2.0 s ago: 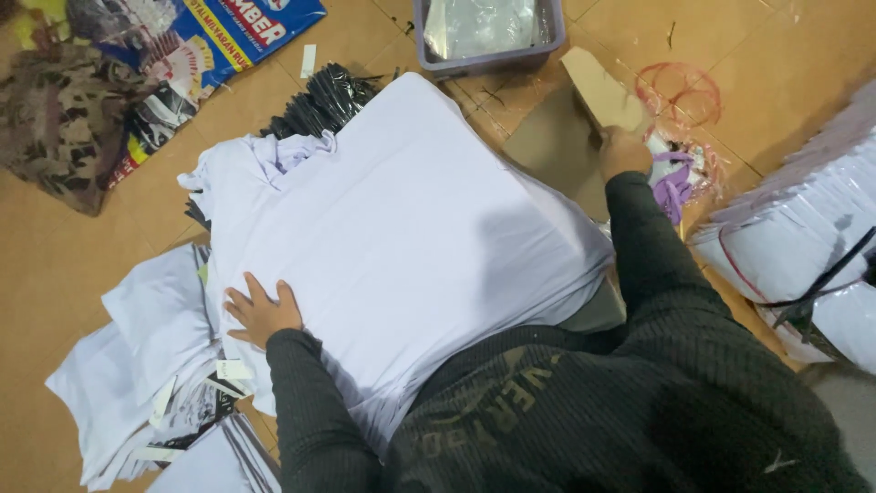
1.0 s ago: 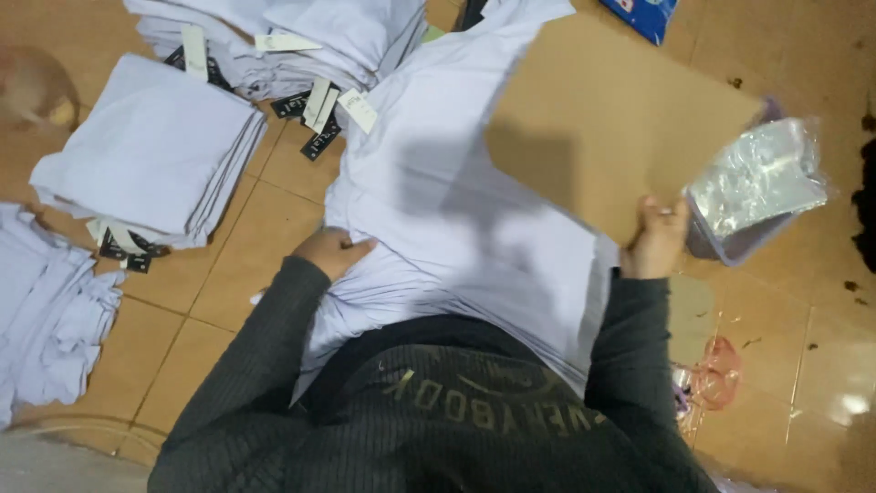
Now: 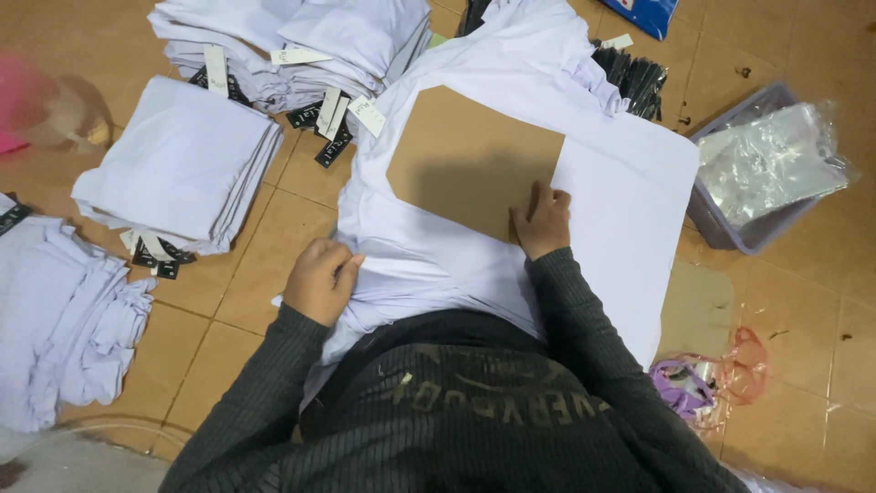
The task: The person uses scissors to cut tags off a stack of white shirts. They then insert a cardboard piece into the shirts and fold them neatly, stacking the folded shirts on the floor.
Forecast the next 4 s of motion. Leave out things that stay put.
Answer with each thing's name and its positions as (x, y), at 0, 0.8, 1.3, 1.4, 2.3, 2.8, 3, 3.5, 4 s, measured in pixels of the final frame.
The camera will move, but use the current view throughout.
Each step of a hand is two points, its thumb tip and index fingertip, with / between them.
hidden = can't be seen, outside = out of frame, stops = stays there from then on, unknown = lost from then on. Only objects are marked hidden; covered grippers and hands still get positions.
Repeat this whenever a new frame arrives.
brown cardboard folding insert: (475, 162) (466, 156) (517, 154) stops
white long-sleeved shirt: (479, 253) (466, 245) (483, 251) (482, 252) (502, 248) (516, 216) (510, 205) (490, 205) (505, 195)
left hand: (358, 258)/(347, 270) (349, 282)/(337, 296) (357, 273)/(343, 282) (358, 322)/(327, 324) (240, 353)/(258, 344) (352, 182)/(364, 176) (420, 45)/(441, 44) (483, 156)/(478, 119) (487, 147)/(481, 109)
right hand: (516, 208)/(535, 186) (483, 236)/(492, 206) (464, 297)/(453, 276) (474, 293)/(458, 273) (639, 358)/(627, 327) (712, 352)/(705, 341) (704, 311)/(700, 309) (663, 269)/(674, 262) (721, 288)/(756, 282)

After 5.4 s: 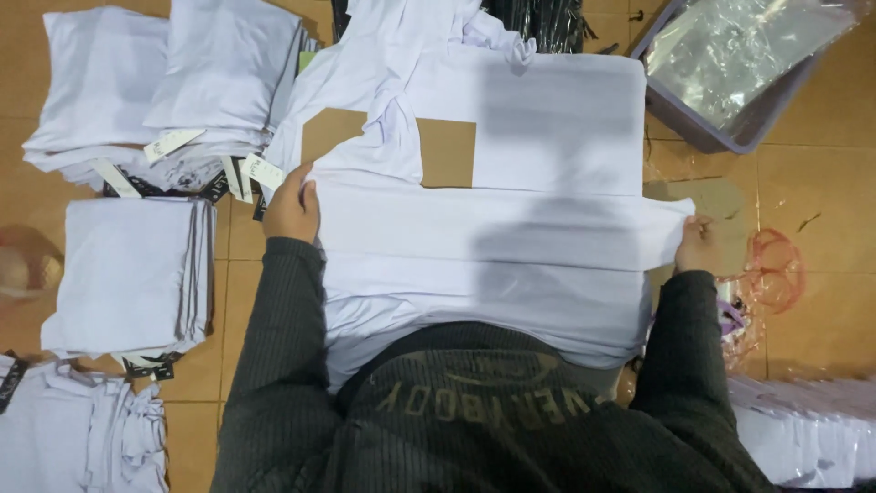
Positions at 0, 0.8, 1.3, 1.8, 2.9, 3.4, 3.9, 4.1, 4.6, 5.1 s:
brown cardboard folding insert: (438, 152) (438, 152) (438, 152) (443, 213) (356, 192) stops
white long-sleeved shirt: (479, 185) (482, 183) (479, 188) (483, 216) (424, 205) (444, 247) (467, 219) (458, 203) (472, 208) (471, 214)
left hand: (308, 181)/(303, 160) (384, 260)/(399, 207) (368, 253)/(391, 207) (371, 313)/(392, 264) (365, 224)/(329, 181) (356, 212)/(342, 208) (339, 213)/(340, 212) (337, 218)/(340, 218) (341, 226)/(346, 230) (334, 226)/(348, 232)
right hand: (700, 211)/(697, 211) (648, 268)/(648, 248) (641, 257)/(636, 235) (652, 312)/(653, 273) (454, 6)/outside unknown

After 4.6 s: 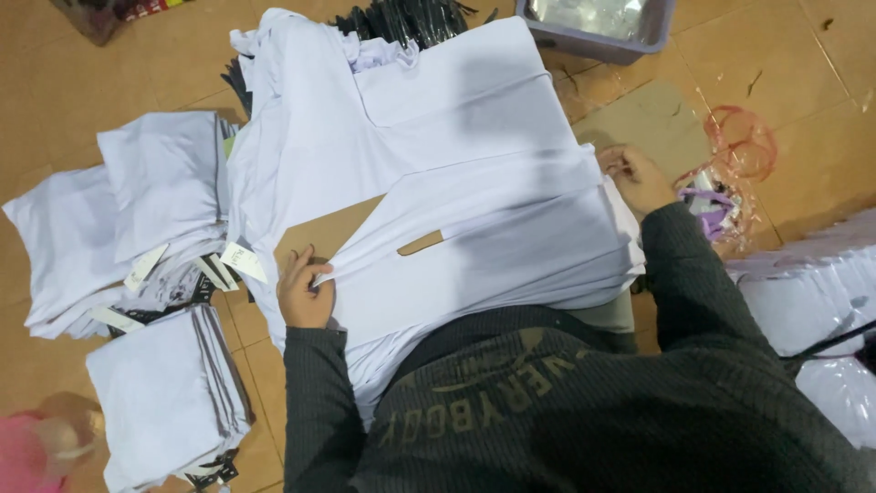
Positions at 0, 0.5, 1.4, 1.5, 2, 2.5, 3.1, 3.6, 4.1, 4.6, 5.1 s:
white long-sleeved shirt: (431, 205) (434, 211) (408, 216) (409, 218) (403, 223) (407, 216) (407, 204) (409, 205) (406, 210) (395, 221) (411, 243)
left hand: (323, 274)/(329, 275) (318, 276)/(331, 276) (367, 233)/(343, 204) (368, 233)/(346, 204) (360, 230)/(342, 202) (270, 174)/(269, 167) (288, 150)/(288, 147) (294, 148)/(292, 150) (272, 143)/(270, 144) (288, 199)/(291, 192) (333, 298)/(334, 306)
right hand: (614, 170)/(598, 160) (604, 131)/(605, 136) (401, 168)/(407, 165) (401, 170)/(407, 167) (397, 186)/(407, 187) (395, 183)/(398, 183) (398, 184)/(396, 185) (396, 186)/(395, 183) (395, 185)/(395, 184) (383, 192)/(393, 140) (464, 182)/(455, 167)

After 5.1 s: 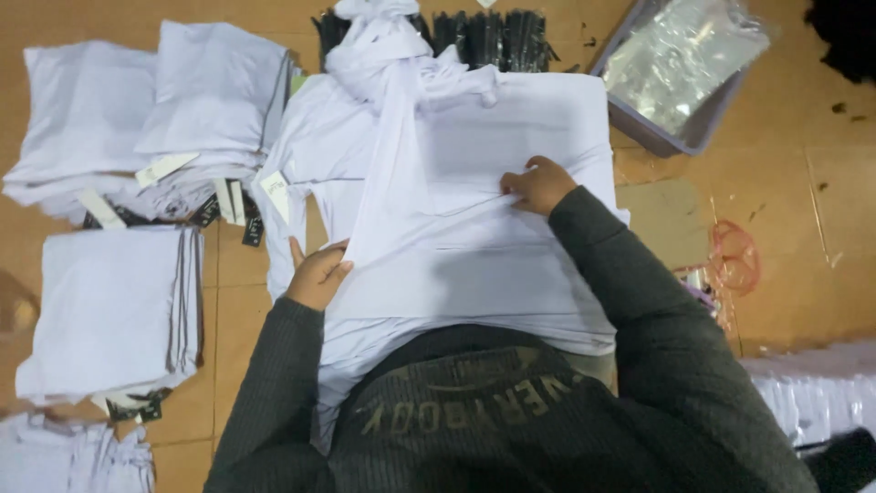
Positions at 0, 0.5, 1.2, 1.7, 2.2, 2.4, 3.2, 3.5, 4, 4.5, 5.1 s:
white long-sleeved shirt: (445, 240) (469, 246) (465, 242) (457, 242) (436, 239) (429, 232) (423, 234) (421, 241) (458, 251) (458, 253) (471, 250)
left hand: (355, 264)/(350, 273) (337, 255)/(338, 273) (334, 253)/(333, 272) (334, 255)/(336, 272) (334, 257)/(337, 270) (335, 258)/(337, 272) (333, 256)/(332, 279) (353, 267)/(341, 277) (352, 282)/(364, 279) (342, 274)/(361, 282) (349, 275)/(359, 283)
right hand: (510, 203)/(508, 186) (682, 245)/(686, 245) (644, 212)/(636, 203) (633, 198)/(631, 204) (435, 118)/(433, 90) (424, 67)/(429, 56) (413, 49)/(396, 34) outside (791, 386)/(742, 369) (619, 195)/(619, 200) (618, 236)/(622, 226)

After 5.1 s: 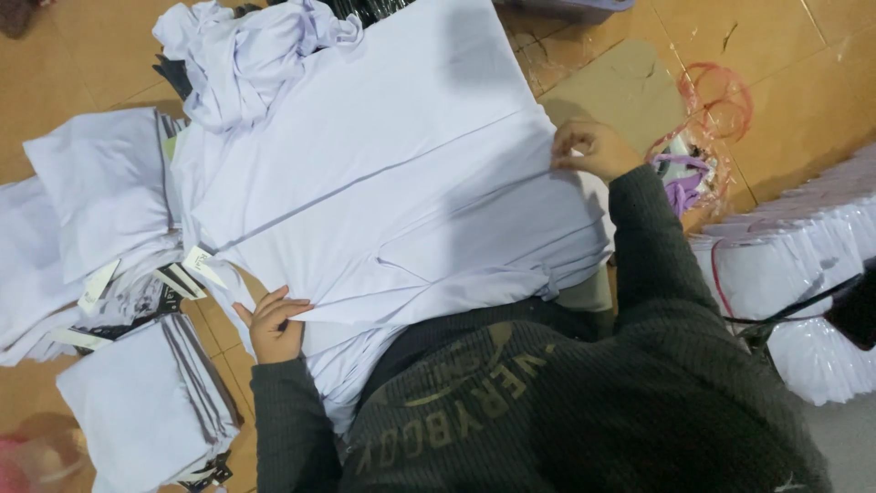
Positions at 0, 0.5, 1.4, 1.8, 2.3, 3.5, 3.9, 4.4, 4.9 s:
white long-sleeved shirt: (404, 233) (404, 238) (402, 237) (412, 223) (417, 228) (438, 218) (450, 214) (434, 220) (421, 213)
left hand: (299, 308)/(310, 312) (300, 305)/(310, 310) (304, 309)/(310, 306) (314, 275)/(307, 292) (313, 287)/(309, 287) (449, 267)/(423, 204) stops
right hand: (553, 149)/(555, 135) (552, 194)/(549, 174) (638, 262)/(626, 256) (613, 146)/(612, 125) (582, 134)/(588, 146) (592, 135)/(614, 109) (551, 150)/(557, 119) (555, 124)/(544, 129) (569, 130)/(567, 121)

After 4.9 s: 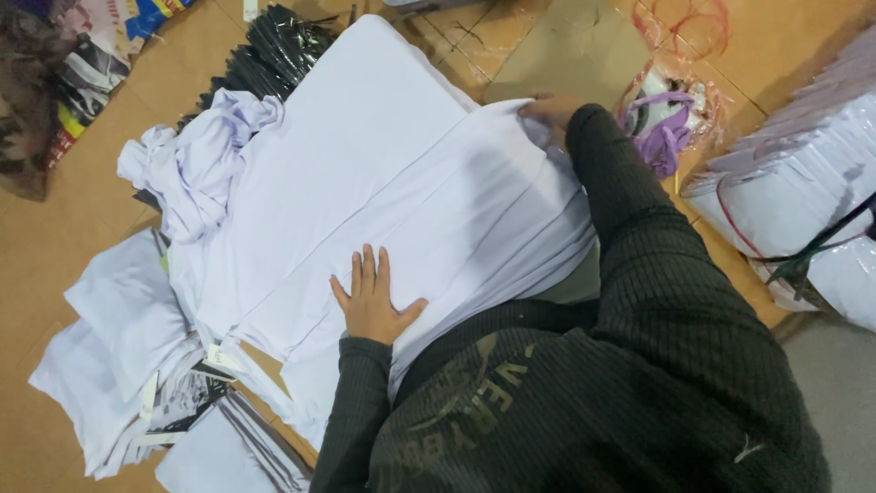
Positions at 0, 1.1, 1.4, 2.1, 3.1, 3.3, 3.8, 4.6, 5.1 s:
white long-sleeved shirt: (404, 246) (400, 263) (398, 259) (360, 294) (330, 339) (327, 342) (367, 296) (371, 282) (391, 275)
right hand: (521, 120)/(518, 109) (495, 152)/(480, 123) (472, 199)/(468, 151) (457, 237)/(457, 207) (384, 280)/(387, 251) (358, 302)/(361, 283) (410, 253)/(405, 209) (415, 239)/(410, 190) (451, 225)/(449, 171)

